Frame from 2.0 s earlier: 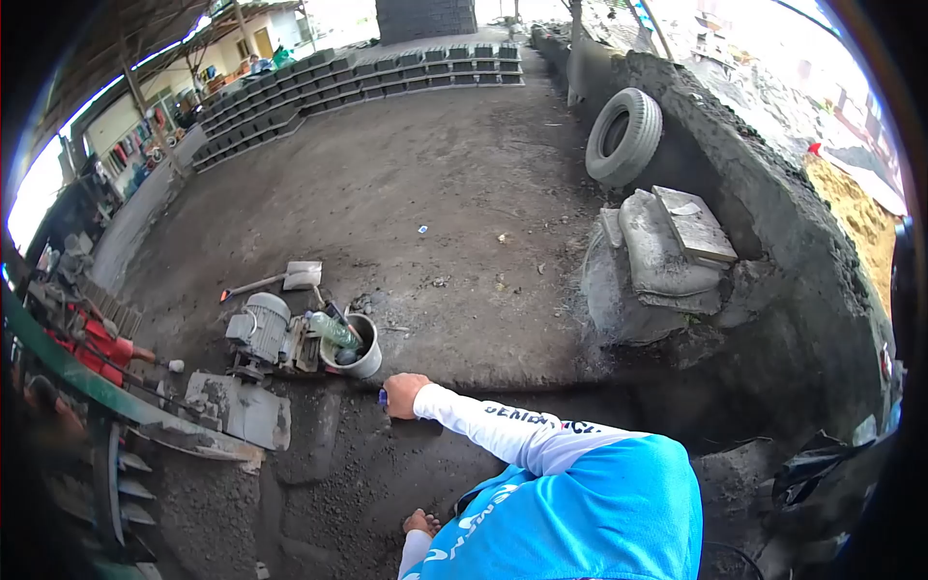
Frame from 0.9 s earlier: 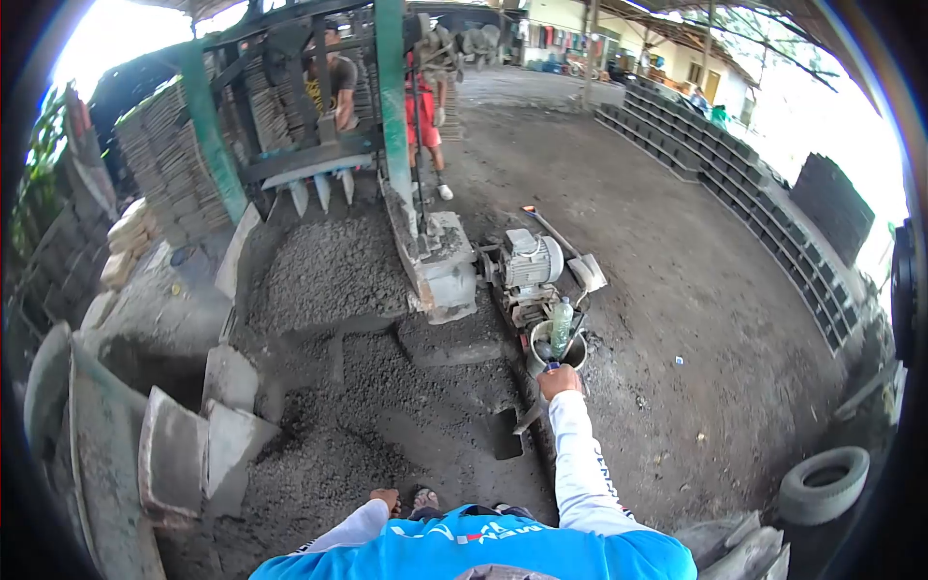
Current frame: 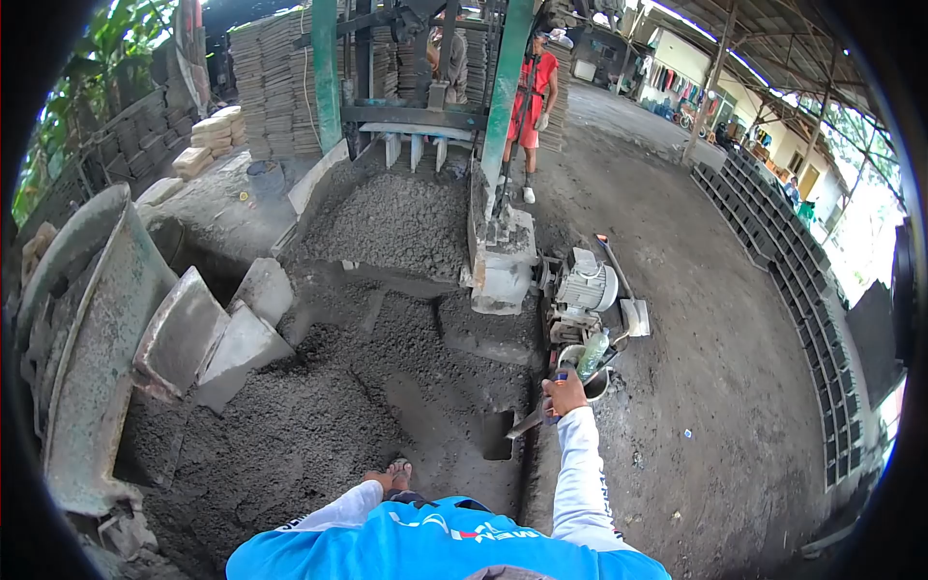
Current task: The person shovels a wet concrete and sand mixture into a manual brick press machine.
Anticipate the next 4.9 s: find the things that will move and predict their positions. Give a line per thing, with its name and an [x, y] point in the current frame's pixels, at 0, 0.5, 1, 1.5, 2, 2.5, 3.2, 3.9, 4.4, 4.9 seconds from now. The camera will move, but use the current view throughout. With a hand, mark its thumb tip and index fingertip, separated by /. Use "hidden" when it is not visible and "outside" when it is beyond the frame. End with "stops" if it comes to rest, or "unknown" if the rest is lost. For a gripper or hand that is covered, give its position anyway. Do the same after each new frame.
shovel with wooden shaft and blue D-grip: [531, 420] [531, 419] [540, 424] [543, 429] [537, 430] [533, 433] [534, 417] [400, 369] [392, 415] [387, 428]
left hand: [390, 476]/[385, 477] [400, 498]/[385, 494] [409, 494]/[402, 493] [405, 500]/[398, 494] [391, 508]/[386, 510] [386, 506]/[386, 508] [372, 501]/[369, 500] [370, 411]/[370, 415] [379, 407]/[380, 412] [354, 412]/[357, 420]
right hand: [545, 385]/[557, 373] [542, 389]/[551, 376] [553, 397]/[562, 386] [556, 402]/[566, 392] [541, 403]/[552, 392] [531, 404]/[541, 391] [548, 384]/[557, 376] [396, 371]/[404, 354] [465, 386]/[465, 387] [518, 422]/[530, 418]

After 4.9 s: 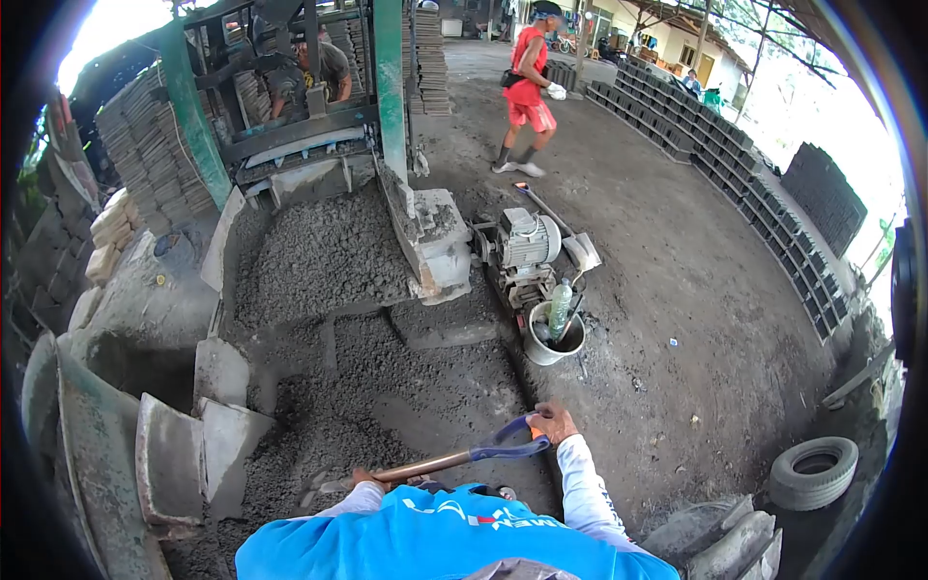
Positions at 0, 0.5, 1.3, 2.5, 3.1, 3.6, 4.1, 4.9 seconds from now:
shovel with wooden shaft and blue D-grip: [406, 471] [389, 491] [388, 487] [386, 323] [371, 318] [451, 452] [462, 453] [373, 303]
left hand: [364, 464]/[370, 469] [340, 487]/[347, 491] [349, 468]/[357, 474] [388, 296]/[383, 302] [365, 277]/[363, 285] [474, 453]/[468, 457] [481, 444]/[476, 450] [378, 271]/[373, 276]
right hand: [531, 418]/[538, 407] [499, 444]/[508, 446] [531, 458]/[537, 459] [548, 449]/[545, 461] [508, 448]/[505, 450] [556, 573]/[549, 572] outside [455, 454]/[452, 457]

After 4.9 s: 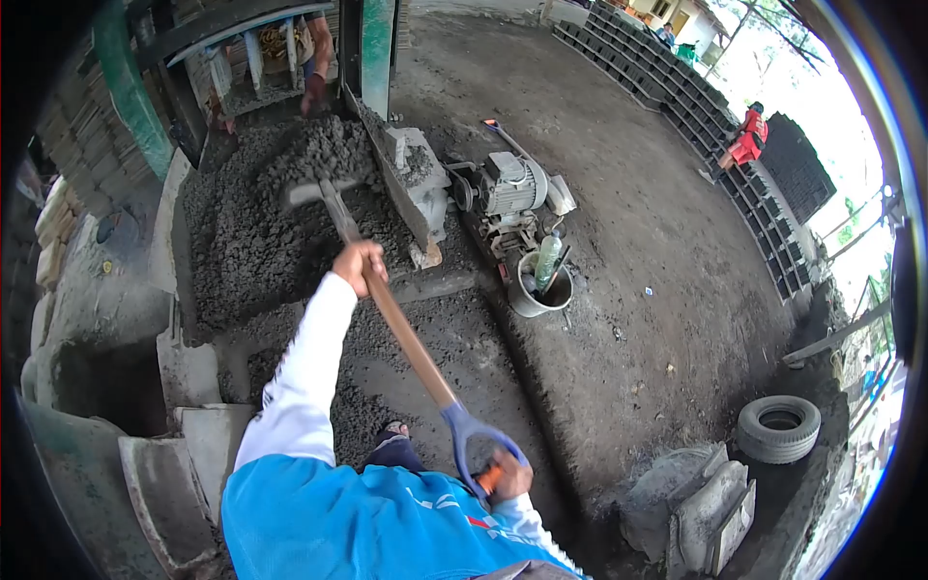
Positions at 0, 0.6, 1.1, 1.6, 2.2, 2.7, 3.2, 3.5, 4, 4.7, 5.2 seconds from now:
shovel with wooden shaft and blue D-grip: [380, 290] [475, 277] [478, 334] [335, 235] [431, 356] [381, 286] [415, 405] [462, 546] outside outside outside
left hand: [378, 246]/[372, 252] [451, 243]/[489, 263] [411, 303]/[501, 273] [302, 208]/[315, 216] [453, 342]/[452, 349] [372, 238]/[371, 242] [437, 404]/[440, 407] [428, 546]/[437, 546] outside outside outside
right hand: [498, 454]/[493, 456] [812, 376]/[808, 370] unknown

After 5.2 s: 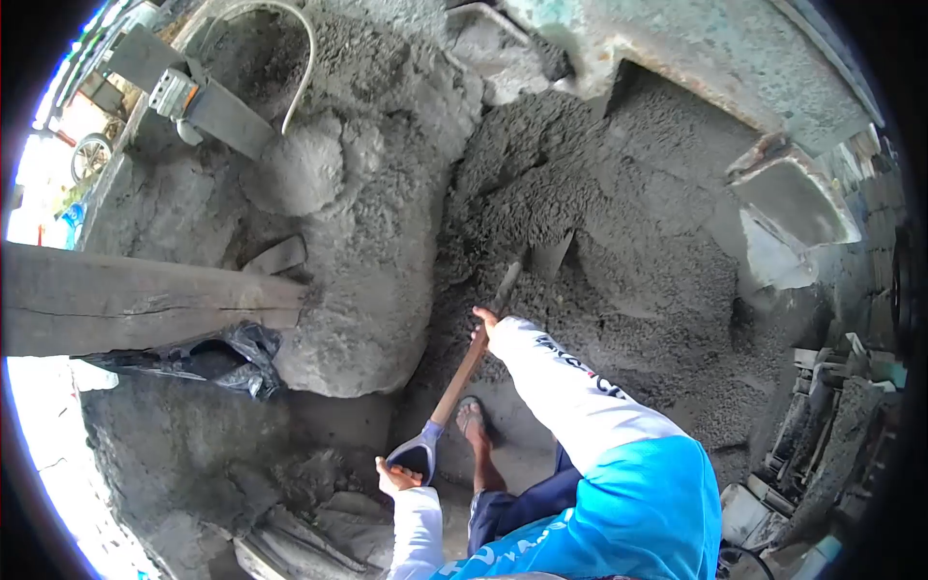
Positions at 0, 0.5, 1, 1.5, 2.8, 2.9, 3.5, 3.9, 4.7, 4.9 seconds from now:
shovel with wooden shaft and blue D-grip: [480, 341] [561, 376] [827, 477] [586, 477] [579, 274] [566, 309] [475, 419] [478, 356] [616, 402] [744, 403]
left hand: [374, 475]/[389, 480] [398, 467]/[418, 484] [697, 541]/[697, 524] outside [577, 560]/[531, 579] [541, 566]/[498, 576] [383, 546]/[401, 554] [395, 488]/[406, 490] [435, 452]/[444, 473] [551, 399]/[554, 416]
right hand: [468, 347]/[471, 360] [562, 347]/[558, 362] [840, 436]/[835, 436] [605, 357]/[593, 369] [556, 200]/[549, 217] [551, 225]/[544, 244] [464, 405]/[467, 416] [454, 384]/[457, 394] [620, 371]/[616, 382] [758, 378]/[755, 380]

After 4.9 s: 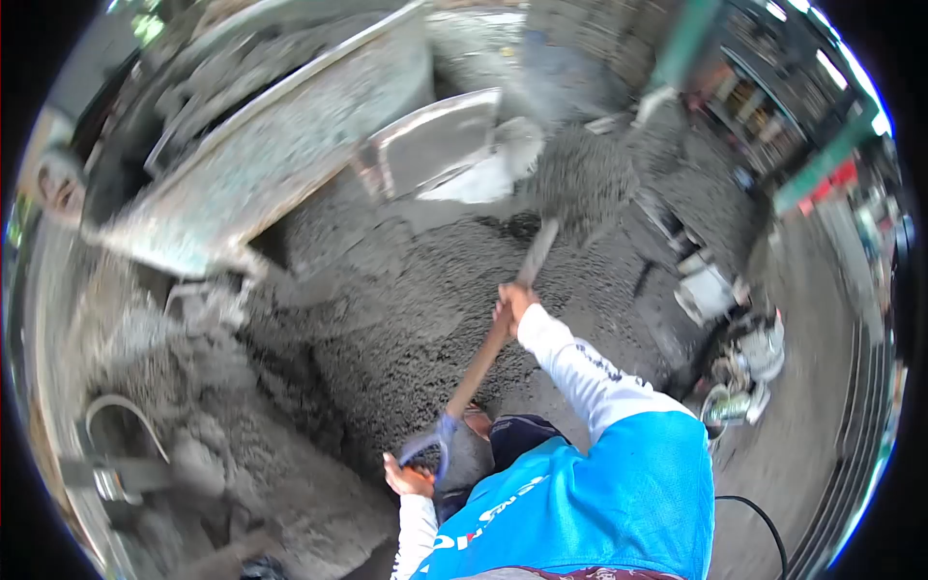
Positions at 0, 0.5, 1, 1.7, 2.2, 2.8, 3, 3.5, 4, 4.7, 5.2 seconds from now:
shovel with wooden shaft and blue D-grip: [508, 313] [655, 265] [457, 431] [432, 488] [469, 472] [621, 220] [703, 196] [621, 378] [600, 468] [651, 384] [671, 316]
left hand: [385, 458]/[407, 461] [579, 416]/[562, 403] [416, 550]/[429, 552] outside outside [469, 346]/[478, 360] [665, 310]/[650, 298] [481, 495]/[482, 480] [546, 537]/[543, 536] [570, 400]/[571, 408] [458, 428]/[455, 436]
right hand: [504, 285]/[503, 290] [661, 220]/[654, 227] [451, 401]/[454, 410] [421, 488]/[431, 490] [456, 470]/[462, 472] [613, 184]/[614, 187] [693, 155]/[689, 161] [621, 370]/[622, 371] [591, 434]/[585, 438] [654, 371]/[649, 375] [668, 328]/[668, 329]

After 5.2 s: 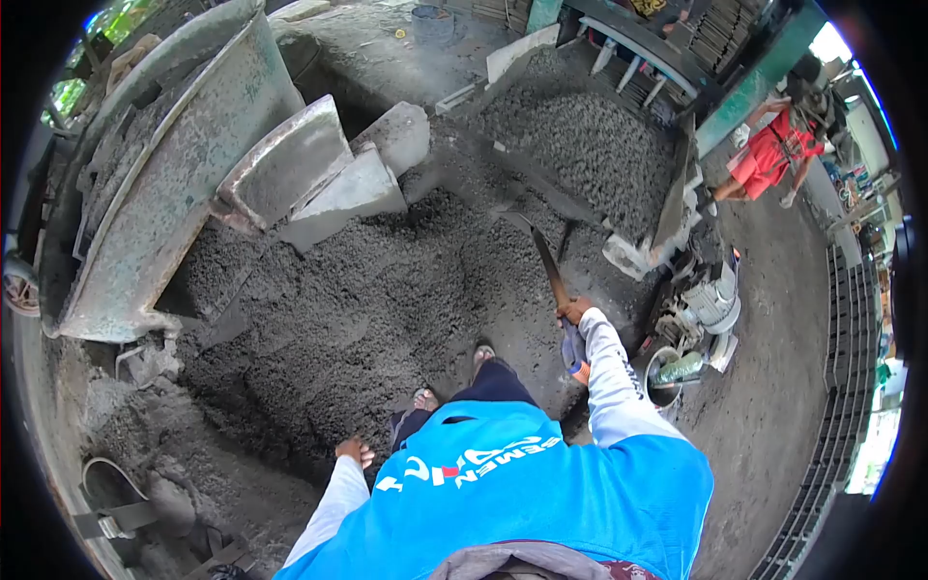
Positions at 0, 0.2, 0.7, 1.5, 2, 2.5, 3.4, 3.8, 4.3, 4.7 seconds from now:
shovel with wooden shaft and blue D-grip: [561, 294] [546, 239] [525, 208] [534, 274] [486, 182] [524, 289] [568, 388] [577, 385] [570, 345] [577, 326]
left hand: [359, 436]/[355, 444] [361, 430]/[362, 434] [389, 414]/[394, 418] [372, 431]/[376, 436] [418, 473]/[422, 478] [355, 420]/[361, 425] [536, 349]/[532, 357] [571, 379]/[567, 388] [564, 352]/[561, 355] [571, 327]/[567, 329]
right hand: [557, 310]/[561, 309] [543, 254]/[548, 245] [517, 218]/[525, 211] [533, 287]/[535, 283] [480, 190]/[492, 185] [524, 308]/[528, 290] [631, 478]/[638, 466] [602, 479]/[601, 483] [581, 410]/[579, 413] [588, 392]/[589, 394]

